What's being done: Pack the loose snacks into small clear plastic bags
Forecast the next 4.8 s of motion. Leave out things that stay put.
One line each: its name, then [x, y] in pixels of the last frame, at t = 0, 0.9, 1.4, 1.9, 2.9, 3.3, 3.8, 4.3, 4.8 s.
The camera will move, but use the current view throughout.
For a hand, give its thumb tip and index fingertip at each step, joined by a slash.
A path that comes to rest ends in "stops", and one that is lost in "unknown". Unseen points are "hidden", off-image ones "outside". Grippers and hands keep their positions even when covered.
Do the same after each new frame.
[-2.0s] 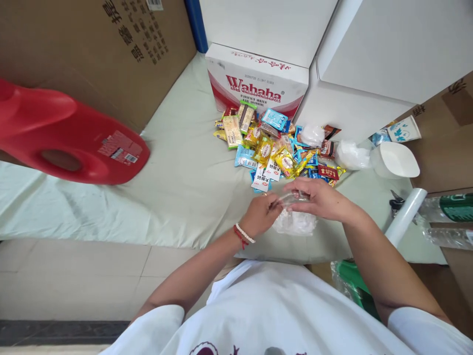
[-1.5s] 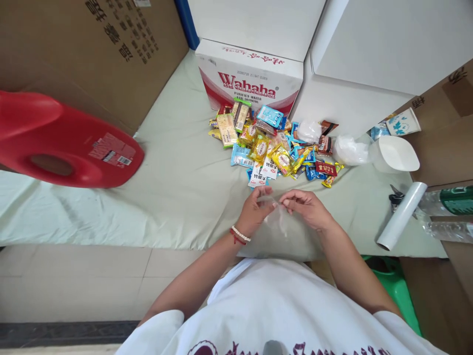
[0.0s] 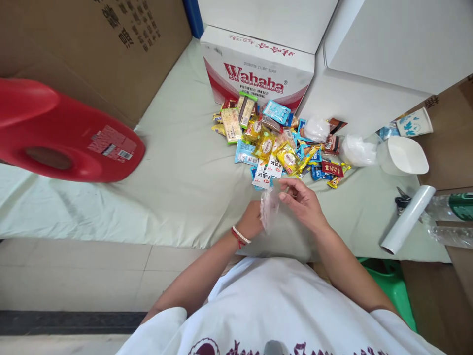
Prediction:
clear plastic bag: [270, 209] [270, 202] [267, 202] [270, 207] [283, 207] [281, 209] [280, 197] [284, 204] [279, 213]
left hand: [278, 213]/[269, 217] [275, 200]/[265, 213] unknown
right hand: [279, 194]/[277, 189] [277, 203]/[277, 202] [303, 197]/[304, 202] [285, 231]/[286, 217] [296, 207]/[293, 210] [299, 204]/[299, 204] [307, 201]/[307, 205] [316, 196]/[315, 200] [301, 210]/[302, 214]

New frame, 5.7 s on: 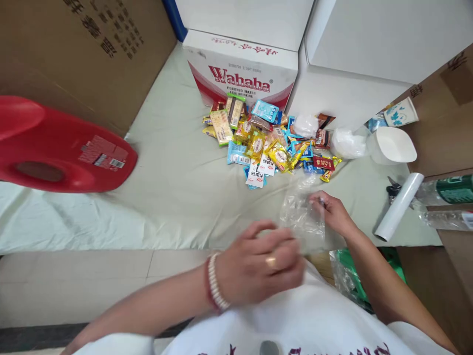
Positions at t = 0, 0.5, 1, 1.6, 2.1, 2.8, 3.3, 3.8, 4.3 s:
clear plastic bag: [302, 209] [310, 220] [281, 219] [296, 221] [308, 218] [305, 212] [298, 216] [286, 214] [282, 219]
yellow snack packet: [278, 157] [278, 157] [278, 157] [278, 157] [278, 157] [278, 157] [278, 157] [278, 157] [291, 151]
left hand: [281, 251]/[285, 253] [295, 191]/[315, 193] [237, 243]/[243, 236] [260, 218]/[266, 211] [286, 235]/[292, 234] [274, 212]/[278, 190] [262, 209]/[264, 197] [263, 234]/[266, 208] [260, 239]/[263, 198]
right hand: [310, 202]/[311, 204] [310, 208]/[298, 204] [308, 186]/[298, 188] [332, 217]/[323, 218] [295, 235]/[282, 234] [328, 185]/[323, 175] [256, 224]/[248, 208] [313, 197]/[309, 192] [290, 167]/[287, 150]

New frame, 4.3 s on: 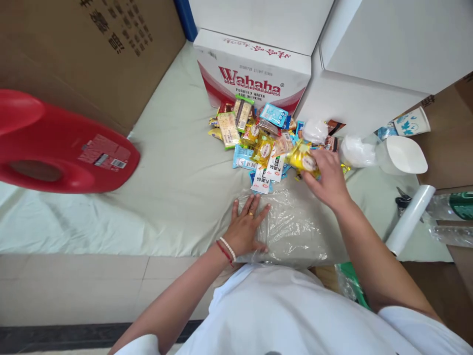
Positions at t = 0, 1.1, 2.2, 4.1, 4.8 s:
clear plastic bag: [288, 229] [276, 215] [265, 220] [397, 159] [395, 126]
yellow snack packet: [302, 159] [277, 220] [270, 219] [397, 159] [395, 126]
white plastic bowl: [404, 156] [404, 156] [404, 156] [404, 156] [393, 121]
left hand: [264, 249]/[268, 206] [241, 222]/[239, 226] [235, 218]/[234, 218] [246, 229]/[250, 227] [248, 224]/[251, 223]
right hand: [300, 176]/[297, 158] [313, 218]/[308, 218] [285, 228]/[265, 225] [407, 157]/[407, 159] [402, 131]/[399, 128]

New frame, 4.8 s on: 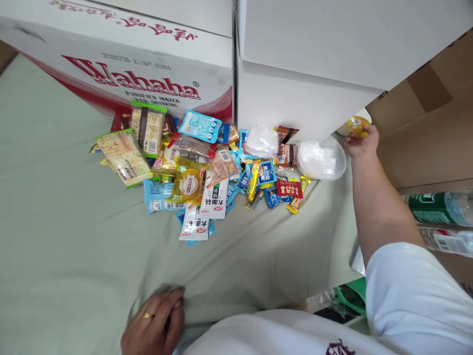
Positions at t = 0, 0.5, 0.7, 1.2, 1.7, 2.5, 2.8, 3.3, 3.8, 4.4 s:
clear plastic bag: [357, 126] [353, 143] stops
clear plastic bag: hidden hidden hidden [280, 142] [219, 282] [212, 283] [216, 274] [197, 300] [225, 295] [219, 295]
yellow snack packet: [357, 126] [354, 143] stops
left hand: [178, 299]/[185, 294] [175, 303]/[184, 296] [173, 306]/[183, 298] [161, 322]/[175, 311] [217, 307]/[213, 287] [190, 291]/[211, 274] [181, 292]/[189, 282] [189, 320]/[207, 306] [188, 304]/[213, 283] [188, 319]/[205, 278]
right hand: [364, 131]/[362, 128] [365, 141]/[378, 137] [347, 116]/[347, 112] [270, 138]/[281, 146] [220, 308]/[215, 310] [225, 302]/[229, 294] [253, 283]/[254, 273] [202, 300]/[199, 296] [238, 299]/[227, 305] [254, 284]/[251, 278]

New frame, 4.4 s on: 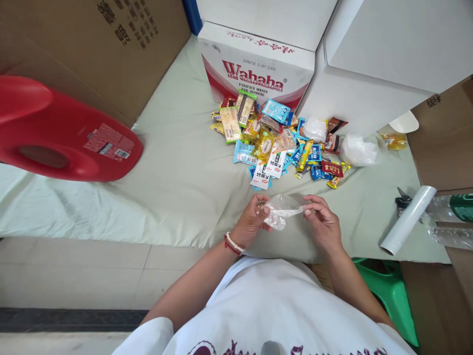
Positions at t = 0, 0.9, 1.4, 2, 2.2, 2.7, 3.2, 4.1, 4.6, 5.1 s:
clear plastic bag: [282, 211] [286, 215] [272, 214] [270, 209] [271, 206] [281, 216] [292, 221] [303, 211] [283, 214] [295, 211]
left hand: [273, 207]/[269, 203] [287, 218]/[280, 205] [263, 187]/[265, 197] [255, 185]/[266, 190] [264, 194]/[252, 180] [279, 182]/[277, 196] [287, 195]/[280, 201] [266, 224]/[249, 231] [231, 185]/[220, 186] [274, 208]/[270, 212]
right hand: [305, 212]/[302, 209] [302, 195]/[301, 196] [291, 219]/[283, 208] [306, 191]/[285, 193] [288, 196]/[286, 194] [296, 203]/[285, 193] [307, 222]/[305, 201] [323, 192]/[322, 197] [311, 191]/[314, 194] [324, 196]/[325, 200]

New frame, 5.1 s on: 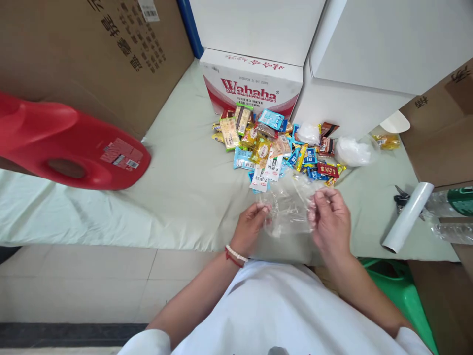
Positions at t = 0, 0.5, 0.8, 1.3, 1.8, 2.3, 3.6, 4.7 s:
clear plastic bag: [287, 205] [279, 200] [283, 195] [283, 203] [285, 214] [279, 219] [279, 219] [280, 212]
yellow snack packet: [262, 151] [262, 151] [262, 151] [262, 151] [262, 151] [262, 151] hidden [277, 209]
left hand: [270, 206]/[269, 211] [252, 225]/[256, 218] [257, 219]/[270, 196] [251, 219]/[263, 220] [252, 217]/[246, 230] [247, 233]/[261, 211] [252, 225]/[252, 201] [236, 235]/[254, 224]
right hand: [316, 192]/[319, 196] [306, 180]/[312, 182] [308, 178]/[312, 181] [284, 209]/[277, 204] [323, 236]/[315, 236] [290, 210]/[290, 193] unknown

